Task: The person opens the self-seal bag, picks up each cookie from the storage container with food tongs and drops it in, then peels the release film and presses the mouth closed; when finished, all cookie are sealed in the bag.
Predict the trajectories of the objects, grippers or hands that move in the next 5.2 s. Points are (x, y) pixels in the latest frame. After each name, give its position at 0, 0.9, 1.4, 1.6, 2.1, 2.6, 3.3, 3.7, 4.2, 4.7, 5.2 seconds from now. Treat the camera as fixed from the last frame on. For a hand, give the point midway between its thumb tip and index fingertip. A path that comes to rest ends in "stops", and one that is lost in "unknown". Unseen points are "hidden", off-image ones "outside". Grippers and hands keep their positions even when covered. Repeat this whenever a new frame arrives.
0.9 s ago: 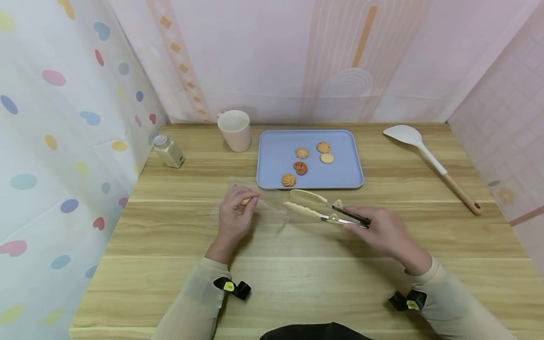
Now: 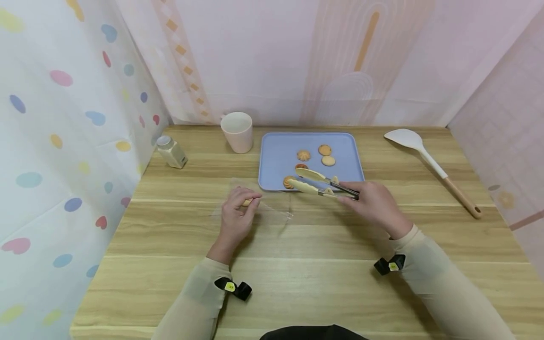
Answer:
cream-tipped food tongs: (326, 187) (319, 182) (316, 183) (316, 183) (315, 182) (314, 182) (336, 197) (330, 216) (318, 216) (307, 214) (289, 212)
golden swirl cookie: (288, 181) (288, 181) (288, 181) (288, 177) (288, 175) (288, 176) (302, 182) (292, 203) (284, 205) (273, 206) (260, 205)
right hand: (325, 191) (317, 186) (315, 186) (314, 186) (312, 186) (313, 187) (340, 205) (335, 222) (320, 221) (308, 218) (290, 215)

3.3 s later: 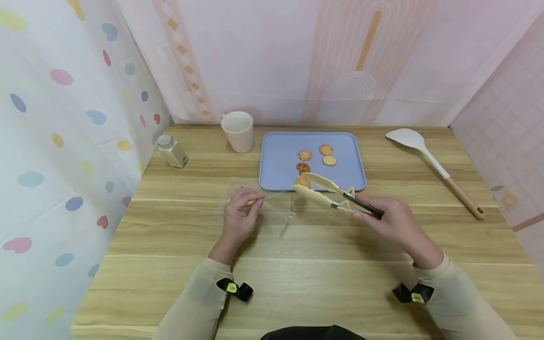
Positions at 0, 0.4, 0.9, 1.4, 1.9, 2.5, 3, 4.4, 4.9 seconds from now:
cream-tipped food tongs: (337, 197) (331, 216) (318, 216) (307, 214) (290, 212) (277, 208) stops
golden swirl cookie: (303, 182) (293, 203) (284, 206) (273, 206) (260, 205) hidden hidden (230, 200) hidden
right hand: (341, 205) (336, 222) (321, 221) (309, 218) (291, 215) (276, 211) (271, 209) stops

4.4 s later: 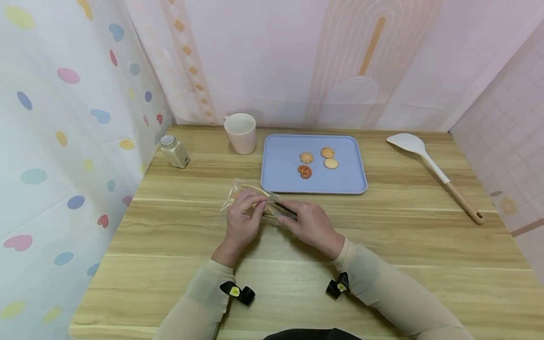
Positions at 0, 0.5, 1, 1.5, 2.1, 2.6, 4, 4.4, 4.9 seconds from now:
cream-tipped food tongs: (274, 207) (275, 208) (281, 211) (290, 215) (307, 222) (336, 219) (343, 185) (337, 184) (329, 183)
clear self-seal bag: (258, 206) (259, 206) (261, 207) (266, 209) (268, 212) (271, 213) (275, 216) stops
golden swirl cookie: (233, 200) hidden hidden hidden hidden (259, 207) stops
right hand: (266, 209) (270, 210) (278, 215) (291, 221) (310, 227) (341, 222) (344, 191) (337, 191) (328, 188)

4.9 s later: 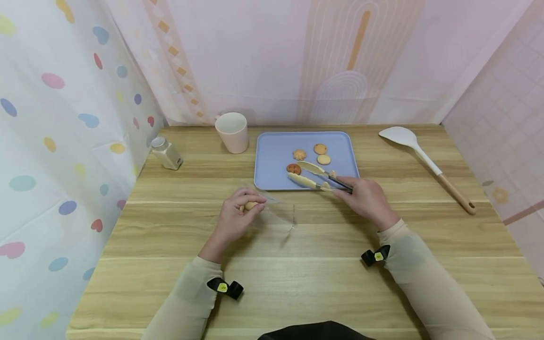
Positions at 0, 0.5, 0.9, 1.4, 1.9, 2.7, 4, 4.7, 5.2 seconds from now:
cream-tipped food tongs: (321, 179) (331, 176) (327, 178) (325, 178) (328, 179) (344, 201) (301, 221) (282, 215) (278, 214)
reddish-brown cookie: (293, 169) (302, 167) (301, 168) (300, 168) (304, 167) (308, 185) (274, 215) (254, 209) hidden
left hand: (252, 203) (253, 204) (253, 204) (254, 204) (254, 204) (264, 205) (264, 204) stops
right hand: (321, 185) (330, 183) (327, 185) (325, 185) (330, 186) (348, 209) (306, 224) (283, 217) (277, 216)

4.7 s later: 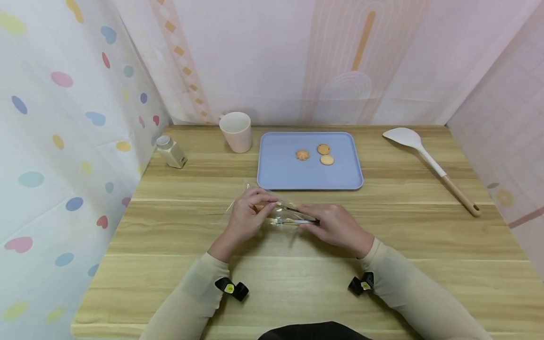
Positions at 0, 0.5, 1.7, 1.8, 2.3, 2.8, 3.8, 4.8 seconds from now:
cream-tipped food tongs: (285, 214) (280, 213) (288, 216) (289, 217) (281, 219) (288, 217) (361, 191) (350, 173)
right hand: (286, 216) (280, 215) (290, 219) (289, 220) (280, 220) (289, 219) (364, 199) (349, 179)

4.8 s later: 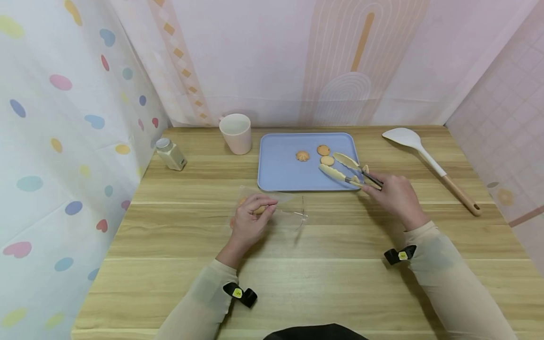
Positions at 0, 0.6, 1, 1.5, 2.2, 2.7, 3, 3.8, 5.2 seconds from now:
cream-tipped food tongs: (351, 174) (347, 174) (348, 173) (349, 174) (353, 189) (352, 211) (345, 221) (307, 218) (300, 219)
pale round cookie: (327, 161) (327, 161) (324, 162) (324, 163) (321, 172) (313, 194) (304, 205) (275, 208) hidden
right hand: (350, 179) (347, 180) (345, 181) (346, 182) (355, 198) (357, 221) (350, 232) (309, 223) (303, 223)

